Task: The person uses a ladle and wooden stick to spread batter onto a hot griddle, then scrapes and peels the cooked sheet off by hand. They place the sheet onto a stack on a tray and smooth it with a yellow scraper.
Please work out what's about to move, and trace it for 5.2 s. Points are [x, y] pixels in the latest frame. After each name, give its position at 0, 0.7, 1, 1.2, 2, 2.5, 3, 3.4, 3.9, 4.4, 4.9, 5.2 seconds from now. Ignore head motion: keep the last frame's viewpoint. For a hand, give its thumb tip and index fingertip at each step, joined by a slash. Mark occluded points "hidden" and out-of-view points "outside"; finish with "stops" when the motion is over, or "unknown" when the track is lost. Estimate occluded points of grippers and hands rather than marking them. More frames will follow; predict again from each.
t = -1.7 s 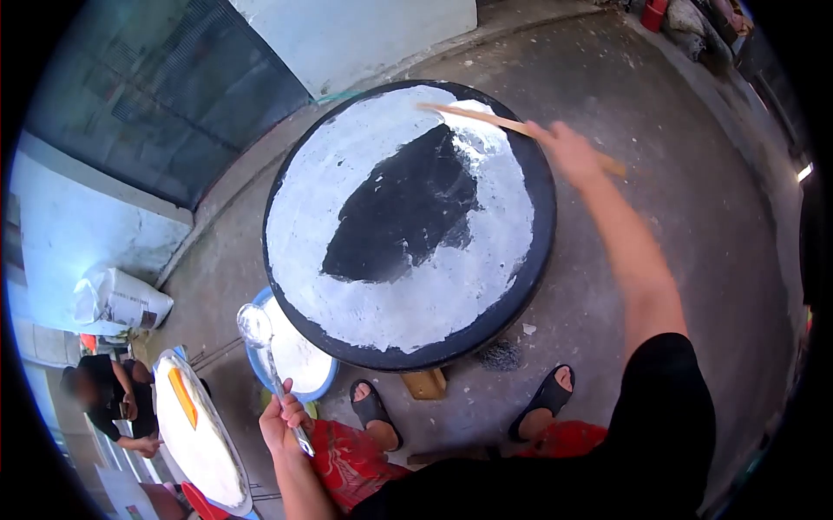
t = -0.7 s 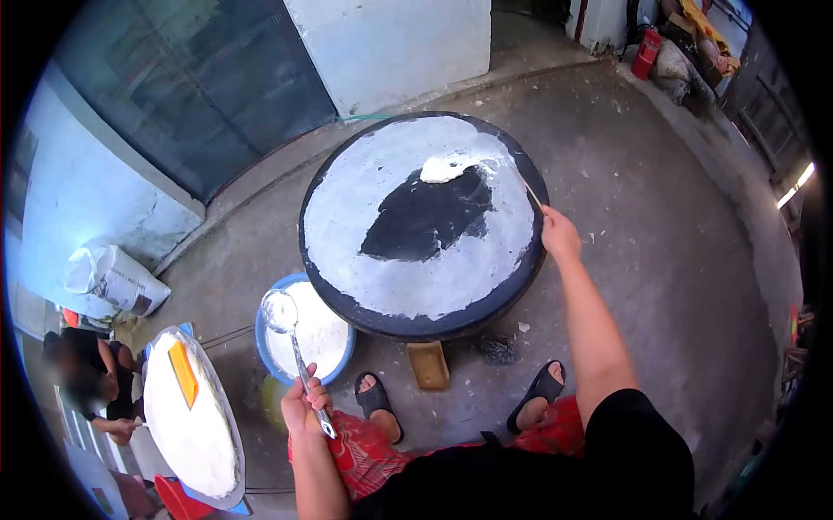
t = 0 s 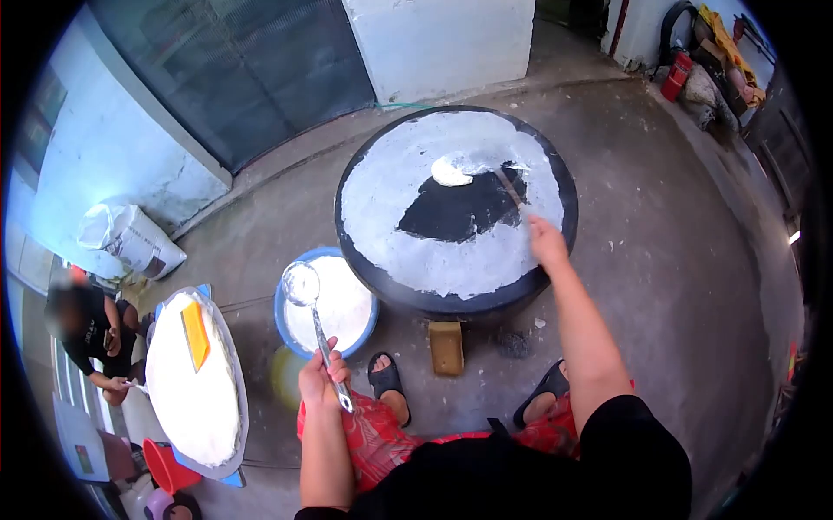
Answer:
long wooden spreading stick: [513, 194] [478, 220] [503, 229] [431, 263] [471, 267] [527, 216] [543, 234] [562, 227] [564, 243] [531, 272] [477, 292] [464, 289]
metal ladle: [320, 333] [317, 334] [316, 335] [318, 335] [317, 337] [319, 336] [318, 333] [321, 331] [327, 332] [334, 332] [361, 331] [391, 311]
left hand: [317, 350]/[333, 341] [314, 352]/[329, 342] [312, 355]/[328, 346] [313, 353]/[328, 345] [313, 354]/[327, 346] [315, 353]/[331, 345] [316, 351]/[332, 342] [320, 349]/[338, 340] [325, 349]/[343, 341] [330, 353]/[349, 346] [355, 360]/[371, 354] [390, 341]/[401, 340]
right hand: [532, 225]/[529, 217] [511, 235]/[505, 228] [535, 244]/[525, 229] [471, 298]/[459, 279] [500, 305]/[493, 283] [543, 259]/[544, 239] [557, 282]/[559, 263] [582, 245]/[573, 239] [577, 270]/[571, 263] [547, 298]/[542, 291] [498, 316]/[492, 308] [487, 320]/[482, 311]

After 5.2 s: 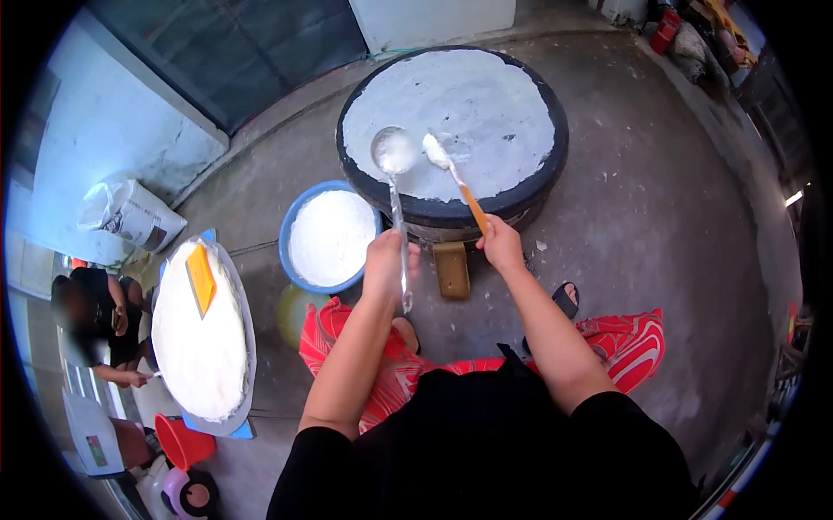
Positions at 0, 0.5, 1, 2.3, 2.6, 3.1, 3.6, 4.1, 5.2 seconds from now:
long wooden spreading stick: [466, 194] [444, 184] [457, 216] [530, 207] [483, 243] [487, 243] [478, 243] [474, 243] [477, 169]
metal ladle: [397, 214] [402, 199] [300, 220] [336, 282] stops
left hand: [398, 233]/[409, 234] [397, 216]/[412, 215] [285, 240]/[310, 228] [334, 355]/[345, 348] [358, 308]/[377, 306] [362, 319]/[380, 318] [362, 334]/[380, 331] [361, 335]/[380, 333] [385, 190]/[390, 171]
right hand: [490, 223]/[485, 216] [473, 215]/[467, 206] [467, 232]/[463, 223] [552, 229]/[551, 212] [518, 267]/[511, 252] [516, 276]/[508, 262] [510, 276]/[501, 265] [508, 275]/[500, 265] [503, 210]/[504, 187]

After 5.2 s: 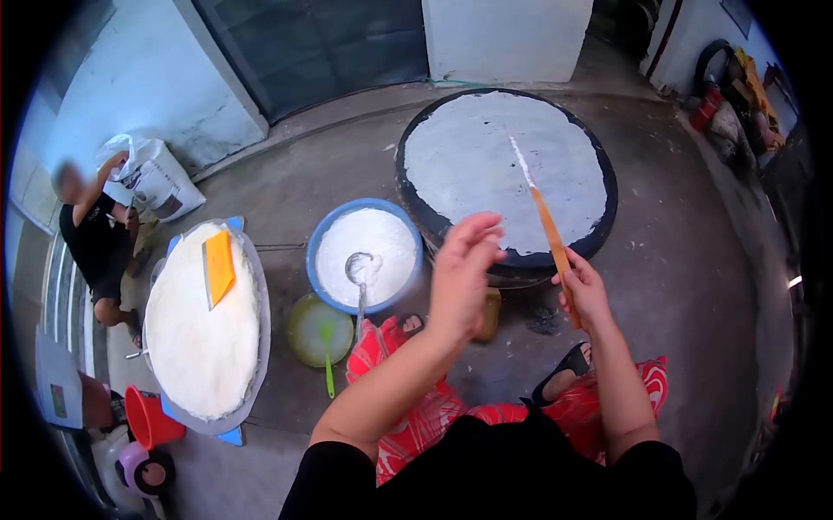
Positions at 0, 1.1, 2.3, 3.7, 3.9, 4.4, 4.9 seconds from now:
long wooden spreading stick: [548, 226] [509, 160] [539, 184] [537, 211] [543, 220] [599, 241] [574, 242]
left hand: [492, 237]/[495, 218] [539, 260]/[545, 255] [541, 265]/[549, 262] [546, 269]/[554, 267] [545, 273]/[554, 271] [544, 279]/[553, 276] [543, 279]/[552, 278]
right hand: [566, 271]/[567, 249] [524, 187]/[521, 178] [538, 211]/[529, 202] [562, 244]/[555, 233] [567, 251]/[558, 242] [605, 279]/[602, 268] [576, 299]/[579, 278]

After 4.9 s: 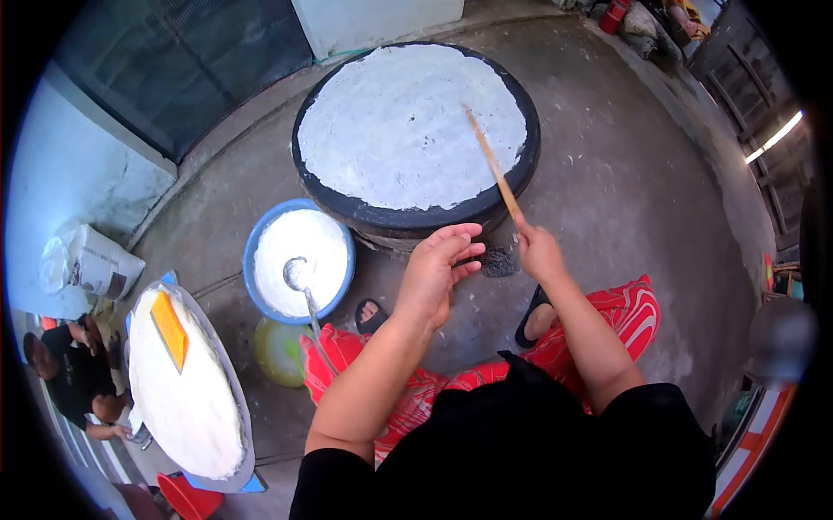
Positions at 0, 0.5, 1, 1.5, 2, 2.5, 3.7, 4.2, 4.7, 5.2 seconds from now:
long wooden spreading stick: [500, 178] [510, 173] [533, 193] [437, 184] [413, 143] [391, 102] [333, 224] [313, 253] stops
left hand: [465, 236]/[477, 230] [464, 236]/[477, 230] [468, 237]/[480, 231] [468, 237]/[479, 231] [457, 233]/[471, 226] [438, 221]/[453, 213] [440, 227]/[452, 220] [431, 219]/[444, 213] [398, 217]/[413, 216] [182, 338]/[173, 333]
right hand: [521, 236]/[518, 214] [529, 226]/[529, 204] [545, 241]/[542, 225] [470, 253]/[463, 241] [449, 166]/[437, 163] [418, 115]/[411, 114] [368, 232]/[360, 230] [400, 311]/[397, 303] [523, 339]/[526, 325] [518, 328]/[520, 316]

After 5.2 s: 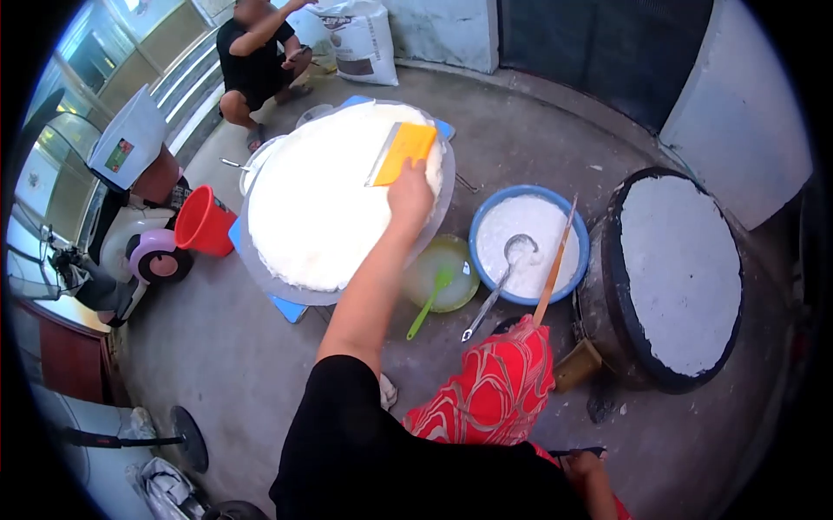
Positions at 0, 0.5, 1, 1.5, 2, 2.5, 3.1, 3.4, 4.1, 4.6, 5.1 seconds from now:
yellow scraper: [404, 153] [408, 132] [610, 289] [614, 398] [718, 393] [750, 307] [702, 177] [597, 185] [604, 418] stops
thin round white pancake sheet: [679, 274] [679, 274] [679, 274] [679, 274] [679, 274] [679, 274] [679, 274] [679, 274] [679, 274] [682, 275] [702, 276]
left hand: [425, 179]/[420, 167] [392, 164]/[391, 166] [556, 316]/[561, 306] [588, 400]/[623, 388] [539, 359]/[544, 327] [599, 330]/[593, 302] [592, 302]/[582, 283] [594, 307]/[582, 289] [609, 343]/[631, 312] [638, 310]/[647, 308] [685, 302]/[695, 301]
right hand: [567, 458]/[573, 452] [562, 449]/[565, 442] [614, 401]/[634, 377] [632, 425]/[645, 412] [723, 397]/[731, 398] [756, 313]/[767, 310] [715, 185]/[717, 170] [629, 172]/[617, 157] [619, 431]/[622, 423] [623, 430]/[622, 423] [628, 432]/[627, 429]

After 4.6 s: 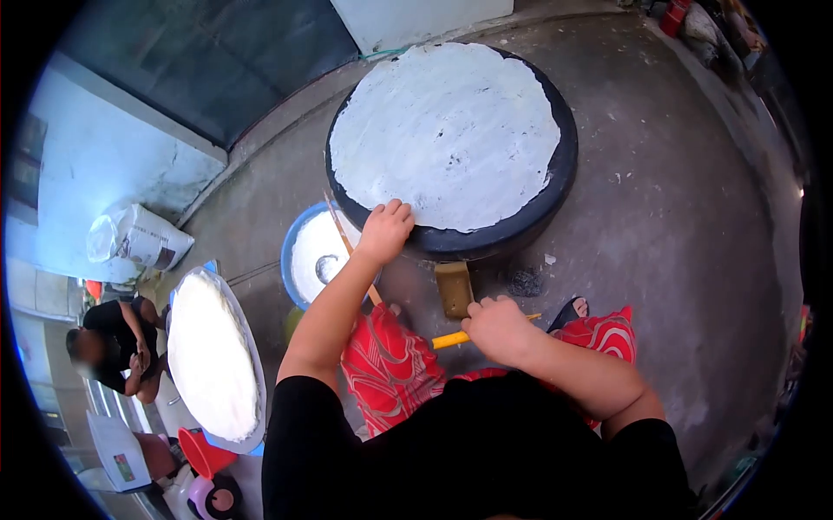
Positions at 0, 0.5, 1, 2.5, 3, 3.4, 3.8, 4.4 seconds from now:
yellow scraper: [462, 337] [465, 338] [450, 314] [213, 376] [335, 276] [330, 251] [218, 341] [202, 360]
thin round white pancake sheet: [444, 136] [442, 125] [437, 179] [177, 371] [216, 363] stops
left hand: [404, 229]/[409, 218] [394, 199]/[397, 188] [352, 236]/[353, 243] [188, 440]/[178, 432] [233, 437]/[229, 430] [231, 438]/[222, 429] [236, 361]/[241, 357] [241, 370]/[243, 363]
right hand: [481, 333]/[476, 328] [483, 334]/[482, 331] [479, 322]/[478, 312] [185, 341]/[170, 337] [312, 223]/[302, 203] [327, 217]/[339, 229] [241, 337]/[244, 322] outside

